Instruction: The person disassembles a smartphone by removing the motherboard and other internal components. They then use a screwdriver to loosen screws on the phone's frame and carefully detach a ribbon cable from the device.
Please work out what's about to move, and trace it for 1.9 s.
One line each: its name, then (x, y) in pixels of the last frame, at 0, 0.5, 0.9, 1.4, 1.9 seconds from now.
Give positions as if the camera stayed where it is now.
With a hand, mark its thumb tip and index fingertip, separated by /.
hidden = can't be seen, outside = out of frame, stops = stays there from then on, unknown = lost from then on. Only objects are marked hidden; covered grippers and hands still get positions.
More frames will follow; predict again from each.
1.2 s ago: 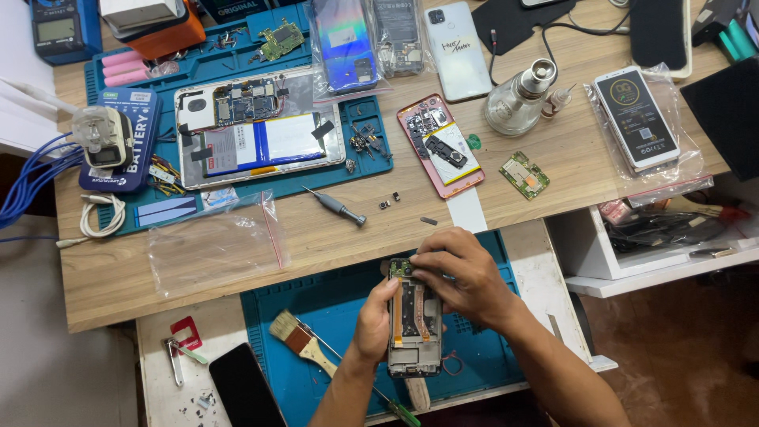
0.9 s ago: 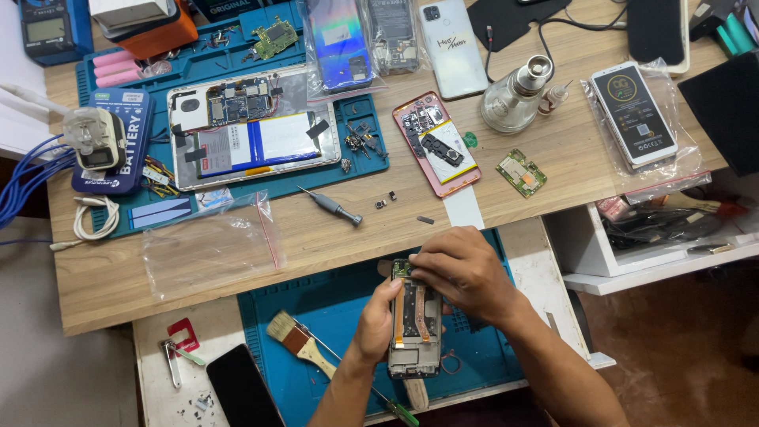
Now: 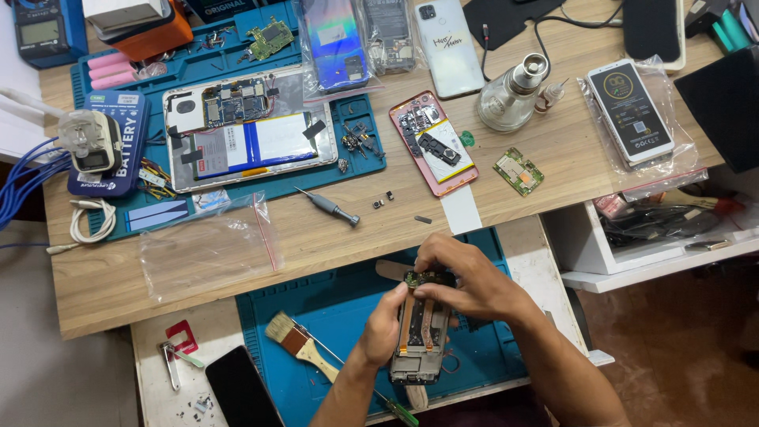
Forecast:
left hand: (405, 284)/(448, 294) (401, 280)/(449, 290) (394, 277)/(440, 295) (395, 279)/(437, 279) (393, 275)/(440, 295)
right hand: (414, 288)/(422, 275) (414, 289)/(420, 275) (406, 287)/(406, 265) stops

